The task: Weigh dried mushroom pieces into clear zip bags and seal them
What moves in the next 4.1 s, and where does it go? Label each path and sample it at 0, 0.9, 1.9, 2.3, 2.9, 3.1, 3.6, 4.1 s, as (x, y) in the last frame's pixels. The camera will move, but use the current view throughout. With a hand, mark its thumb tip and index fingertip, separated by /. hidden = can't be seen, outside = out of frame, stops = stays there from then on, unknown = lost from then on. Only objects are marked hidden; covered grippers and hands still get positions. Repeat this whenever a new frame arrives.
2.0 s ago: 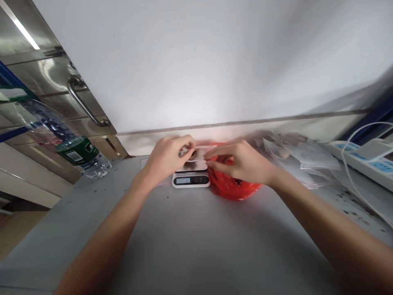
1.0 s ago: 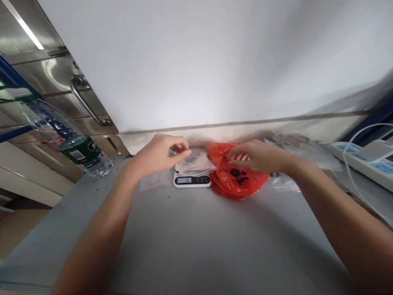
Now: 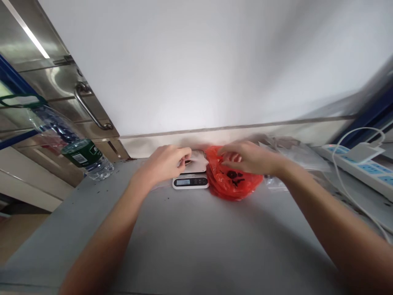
clear zip bag with mushroom pieces: (195, 162) (203, 169) (207, 176) (206, 178) (209, 176) (210, 177) (210, 179) (210, 170)
left hand: (178, 162)/(183, 165) (184, 157)/(181, 162) (203, 159)/(205, 167) (204, 162)/(204, 171) (201, 157)/(202, 162) (202, 160)/(204, 167) (208, 163)/(210, 173) (193, 151)/(192, 163)
right hand: (221, 163)/(213, 161) (214, 155)/(221, 153) (205, 162)/(208, 167) (204, 164)/(206, 168) (207, 162)/(210, 169) (208, 166)/(208, 170) (211, 166)/(210, 175) (213, 156)/(218, 163)

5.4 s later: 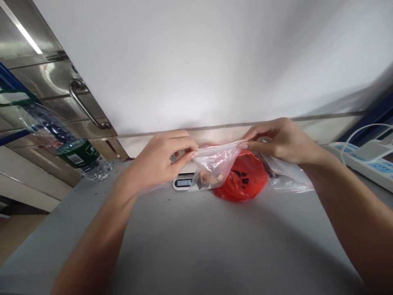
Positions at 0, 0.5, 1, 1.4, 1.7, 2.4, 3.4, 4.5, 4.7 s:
clear zip bag with mushroom pieces: (215, 166) (217, 170) (240, 163) (323, 122) hidden hidden hidden (350, 161) (350, 161)
clear zip bag: (154, 188) (154, 188) (154, 188) (154, 188) (154, 188) (154, 188) (153, 175) (207, 167) (211, 162)
left hand: (194, 150)/(194, 162) (209, 148)/(212, 155) (216, 171)/(215, 172) (229, 158)/(226, 151) (239, 184)/(238, 183) (231, 179)/(232, 178) (169, 189)/(156, 188) (214, 171)/(200, 175) (210, 171)/(198, 180)
right hand: (237, 146)/(242, 150) (223, 173)/(219, 172) (235, 172)/(222, 171) (300, 129)/(276, 115) (323, 152)/(296, 135) (254, 161)/(243, 163) (207, 169)/(223, 179) (208, 170)/(212, 164) (205, 167)/(216, 165)

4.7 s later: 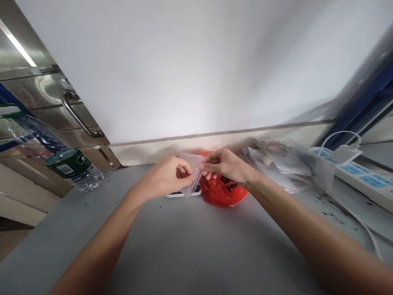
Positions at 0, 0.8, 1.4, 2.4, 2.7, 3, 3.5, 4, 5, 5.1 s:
red plastic bag of dried mushrooms: (223, 184) (223, 184) (223, 184) (223, 184) (226, 179) (225, 179) (226, 176) (223, 179) (229, 178) (230, 177)
left hand: (198, 179)/(186, 187) (192, 164)/(190, 173) (214, 198)/(207, 152) (211, 188)/(202, 159) (212, 192)/(205, 163) (212, 193)/(205, 165) (208, 188)/(200, 161) (207, 186)/(201, 158) (207, 189)/(199, 164) (207, 189)/(199, 164)
right hand: (191, 175)/(203, 172) (203, 171)/(192, 166) (197, 167)/(211, 177) (226, 170)/(227, 172) (229, 189)/(226, 182) (230, 194)/(219, 186) (222, 178)/(214, 175) (209, 186)/(201, 180) (214, 179)/(212, 182) (214, 178)/(213, 181)

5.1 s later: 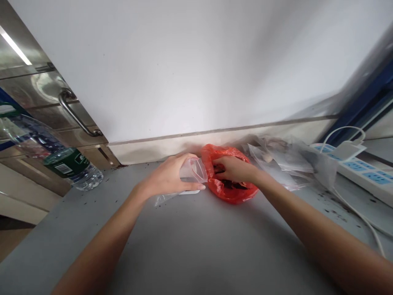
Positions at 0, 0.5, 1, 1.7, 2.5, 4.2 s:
clear zip bag: (190, 174) (196, 177) (197, 179) (191, 173) (191, 169) hidden
left hand: (206, 187)/(198, 162) (211, 191)/(205, 165) (213, 195)/(206, 167) (209, 178)/(203, 158) (209, 178)/(204, 156) unknown
right hand: (214, 176)/(212, 179) (232, 171)/(228, 173) (234, 175)/(228, 170) (214, 164)/(227, 166) (223, 172)/(228, 174) (219, 174)/(224, 175)

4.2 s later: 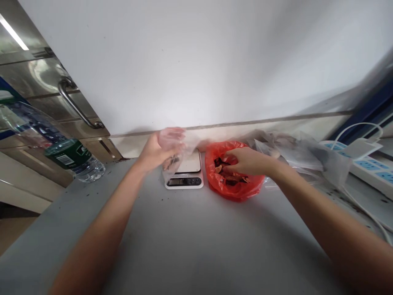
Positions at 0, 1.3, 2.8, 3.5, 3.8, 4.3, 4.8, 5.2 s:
clear zip bag: hidden (185, 166) (190, 163) (184, 166) (184, 166) (181, 164) (196, 187) (197, 173)
handful of dried mushroom pieces: hidden (182, 161) (189, 162) (184, 165) (184, 165) (180, 163) (194, 205) (193, 188)
right hand: (223, 169)/(228, 170) (222, 170)/(225, 171) (200, 164)/(209, 164) (217, 163)/(218, 166) (215, 165)/(215, 167) (208, 169)/(186, 160) (197, 165)/(207, 171) (208, 151)/(219, 152)

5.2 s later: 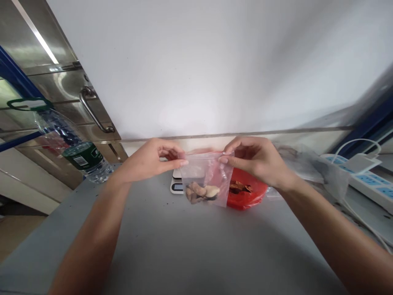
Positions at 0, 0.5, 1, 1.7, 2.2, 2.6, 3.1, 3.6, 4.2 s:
clear zip bag: (206, 179) (203, 179) (215, 188) (217, 190) (216, 191) (211, 187) (210, 180) stops
handful of dried mushroom pieces: (202, 193) (196, 193) (211, 199) (213, 201) (211, 202) (207, 197) (206, 191) stops
left hand: (191, 163)/(185, 164) (196, 161)/(196, 169) (207, 167)/(207, 180) (206, 169)/(201, 184) (207, 169)/(197, 184) (200, 166)/(195, 179) (195, 161)/(191, 174) (192, 161)/(185, 174) (192, 160)/(185, 173)
right hand: (217, 159)/(226, 161) (221, 172)/(223, 165) (211, 172)/(212, 178) (209, 173)/(212, 179) (211, 173)/(212, 180) (214, 170)/(216, 177) (222, 163)/(225, 170) (226, 160)/(229, 166) (228, 160)/(231, 164)

